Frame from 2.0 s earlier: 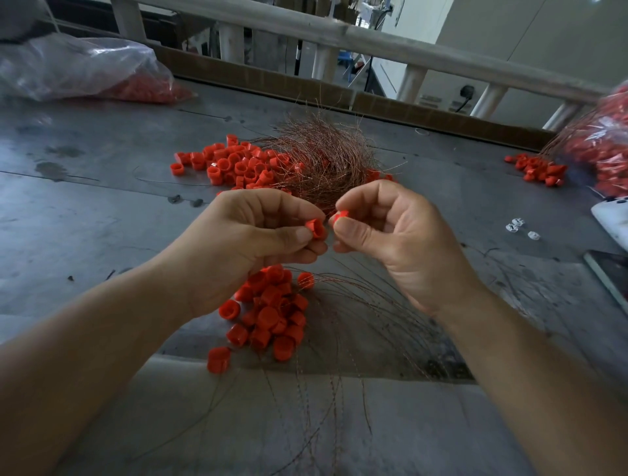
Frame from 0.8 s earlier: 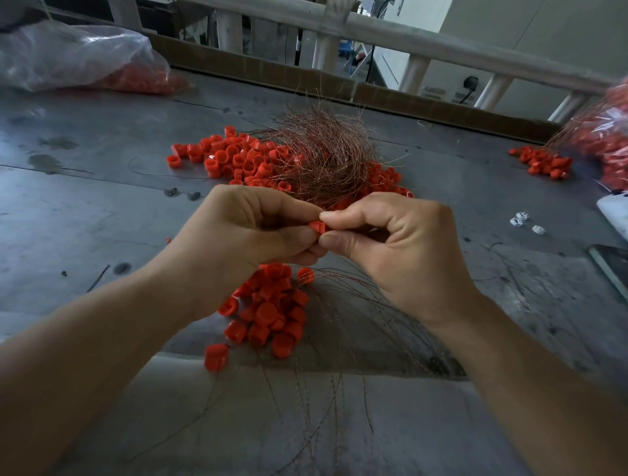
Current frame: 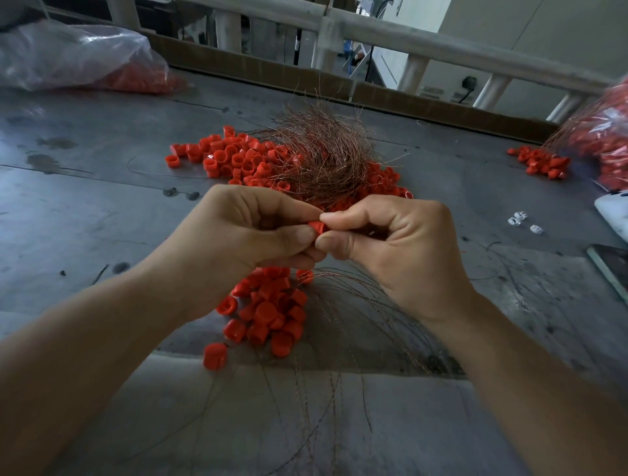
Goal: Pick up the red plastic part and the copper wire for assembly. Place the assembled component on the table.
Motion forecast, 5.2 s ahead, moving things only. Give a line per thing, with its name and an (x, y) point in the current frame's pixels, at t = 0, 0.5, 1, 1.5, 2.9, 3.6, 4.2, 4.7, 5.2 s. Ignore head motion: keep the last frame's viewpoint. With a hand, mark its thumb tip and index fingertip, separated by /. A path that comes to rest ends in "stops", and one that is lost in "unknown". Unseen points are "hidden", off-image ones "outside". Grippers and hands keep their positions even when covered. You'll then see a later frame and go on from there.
red plastic cap: (317, 228) (325, 238) (323, 250) (324, 229) (305, 221) (298, 253) (293, 280) stops
red plastic cap: hidden hidden hidden hidden hidden (256, 219) (255, 213) (257, 190) hidden
left hand: (311, 247)/(337, 222) (336, 243)/(347, 209) (334, 271)/(359, 191) (319, 245)/(327, 176) (329, 240)/(337, 189) (236, 178)/(249, 173) (264, 218)/(265, 202) (273, 195)/(282, 177) (301, 211)/(306, 187)
right hand: (312, 237)/(314, 203) (308, 246)/(303, 230) (305, 259)/(304, 252) (308, 243)/(307, 198) (303, 244)/(307, 198) (312, 262)/(311, 264) (311, 244)/(314, 248) (321, 239)/(311, 228) (312, 236)/(309, 214)

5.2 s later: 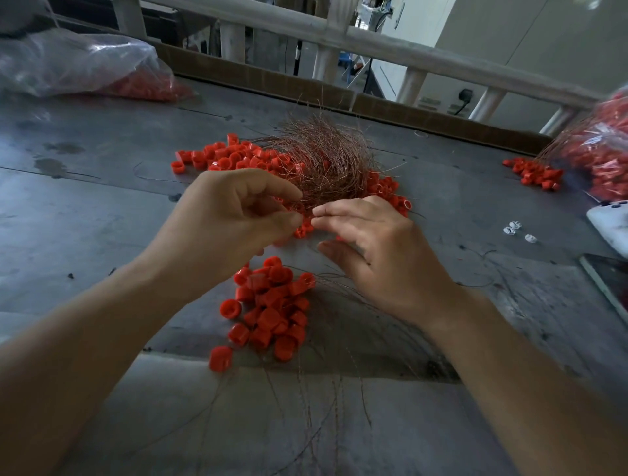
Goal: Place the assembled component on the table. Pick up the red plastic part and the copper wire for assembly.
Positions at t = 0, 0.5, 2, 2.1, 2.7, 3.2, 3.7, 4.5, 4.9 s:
red plastic cap: hidden hidden (302, 214) (304, 216) (309, 219) (323, 210) (323, 212) (322, 218) (323, 225)
thin copper wire: hidden hidden (327, 211) (328, 214) (325, 226) (337, 218) (338, 219) (345, 214) hidden
left hand: (306, 220)/(312, 197) (305, 225)/(312, 226) (314, 238)/(318, 206) (316, 239)/(320, 205) (327, 247)/(320, 209) (317, 227)/(329, 191) (320, 229)/(335, 200) (312, 237)/(339, 216) (312, 239)/(341, 222)
right hand: (316, 243)/(313, 221) (312, 252)/(308, 225) (343, 210)/(339, 214) (340, 212)/(338, 218) (330, 222)/(331, 228) (343, 217)/(343, 228) (342, 218)/(341, 226) (375, 198)/(373, 205) (356, 215)/(351, 207)

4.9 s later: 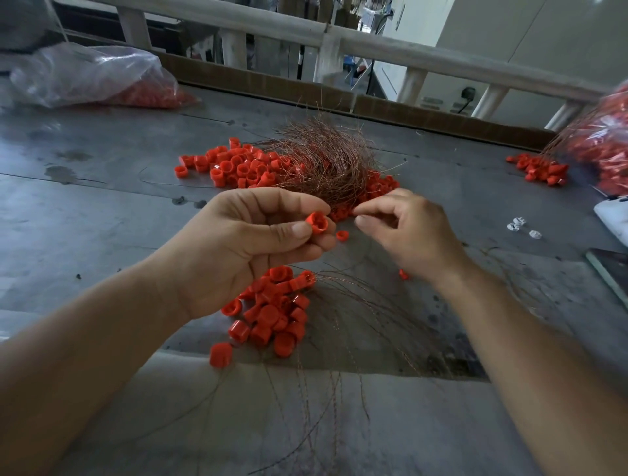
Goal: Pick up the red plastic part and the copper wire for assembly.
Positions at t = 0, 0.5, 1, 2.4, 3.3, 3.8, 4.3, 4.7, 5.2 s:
red plastic cap: (317, 223) (315, 222) (307, 221) (311, 239) (323, 240) (309, 225) (292, 207) (284, 198) (279, 239)
small red plastic insert: (342, 236) (368, 208) (324, 217) (313, 238) hidden hidden hidden hidden hidden
left hand: (305, 237)/(334, 219) (317, 244)/(332, 220) (300, 235)/(322, 213) (310, 249)/(335, 234) (338, 262)/(341, 184) (332, 225)/(336, 185) (295, 194)/(314, 170) (282, 185)/(302, 163) (271, 232)/(292, 215)
right hand: (354, 214)/(349, 206) (349, 214)/(363, 208) (324, 232)/(315, 206) (305, 251)/(306, 226) (307, 244)/(304, 245) (301, 231)/(300, 224) (311, 229)/(304, 222) (321, 220)/(307, 210) (313, 247)/(311, 252)

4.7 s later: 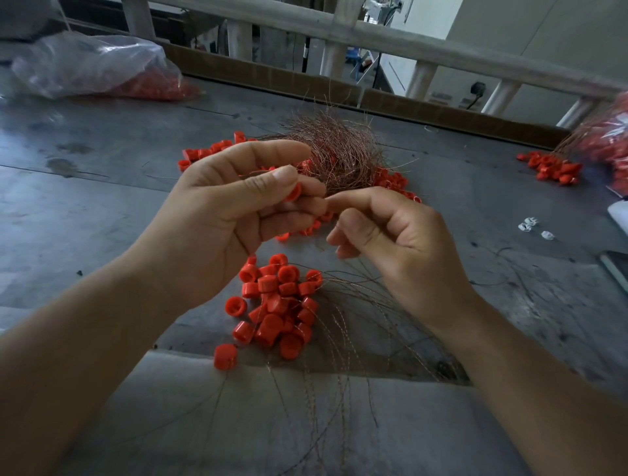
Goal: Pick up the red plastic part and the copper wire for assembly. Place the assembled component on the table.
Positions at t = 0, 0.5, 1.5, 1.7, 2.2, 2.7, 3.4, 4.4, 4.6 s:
red plastic cap: (293, 192) (287, 236) (278, 303) stops
left hand: (292, 178)/(312, 155) (278, 228)/(300, 210) (268, 213)/(276, 191) (273, 214)/(279, 191) (279, 213)/(280, 194) (270, 176)/(273, 159) (287, 179)/(292, 180) (292, 182)/(298, 182) (293, 181)/(298, 180)
right hand: (332, 216)/(316, 206) (322, 244)/(319, 249) (317, 239)/(329, 255) (319, 240)/(329, 257) (318, 239)/(328, 256) (335, 223)/(338, 230) (344, 209)/(350, 174) (388, 185)/(380, 169) (366, 200)/(376, 165)

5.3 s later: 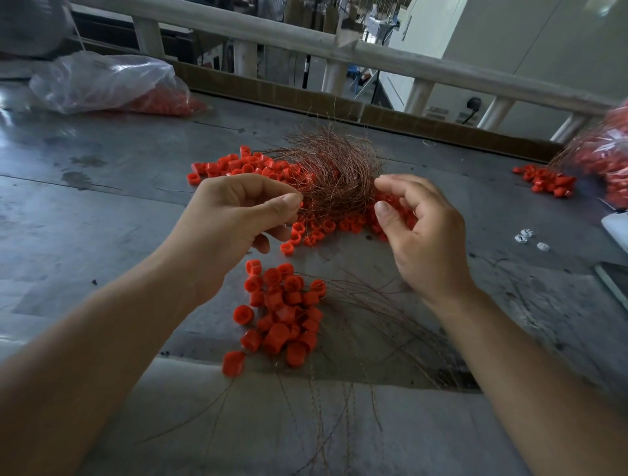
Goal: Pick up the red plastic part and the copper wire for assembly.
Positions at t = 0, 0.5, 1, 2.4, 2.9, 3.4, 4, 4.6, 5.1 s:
red plastic cap: hidden (314, 224) hidden (319, 221) (327, 225) (329, 227) (327, 223) (335, 232) (324, 224)
thin copper wire: (341, 212) (339, 218) (334, 231) (339, 223) (338, 234) (342, 235) (341, 229) (349, 244) hidden
left hand: (303, 200)/(305, 199) (329, 238)/(327, 225) (329, 239)/(338, 245) (317, 247)/(337, 214) (317, 242)/(344, 214) (316, 240)/(344, 216) (315, 237)/(342, 214) (324, 246)/(351, 228) (313, 238)/(337, 218)
right hand: (375, 197)/(374, 175) (352, 210)/(352, 190) (336, 228)/(337, 211) (345, 224)/(342, 222) (335, 235)/(334, 234) (336, 236)/(339, 240) (343, 233)/(338, 227) (326, 250)/(360, 240) (403, 223)/(397, 223)

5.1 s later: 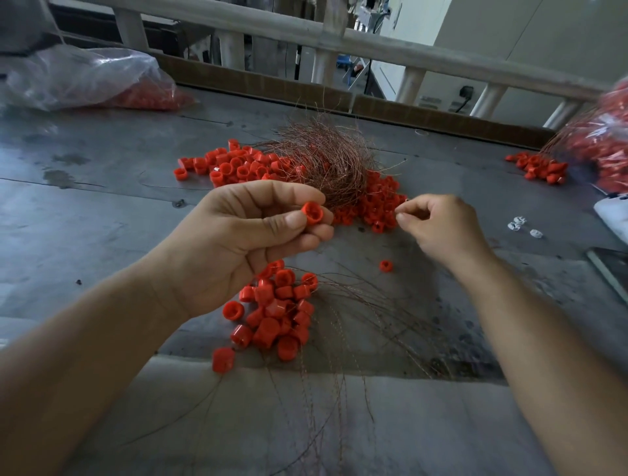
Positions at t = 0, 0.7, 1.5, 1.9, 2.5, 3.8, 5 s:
red plastic cap: (312, 213) (317, 218) (316, 224) (317, 226) (312, 227) (318, 233) hidden
small red plastic insert: hidden (394, 205) (374, 204) (354, 213) (323, 225) (325, 233) hidden
left hand: (301, 227)/(326, 206) (310, 233)/(334, 212) (306, 239)/(335, 220) (306, 237)/(333, 219) (311, 239)/(323, 221) (313, 251)/(335, 234) (339, 250)/(337, 201)
right hand: (396, 212)/(390, 213) (397, 197)/(398, 203) (375, 195)/(359, 202) (348, 207)/(337, 206) (312, 236)/(313, 212) (308, 243)/(314, 218) (301, 255)/(304, 215)

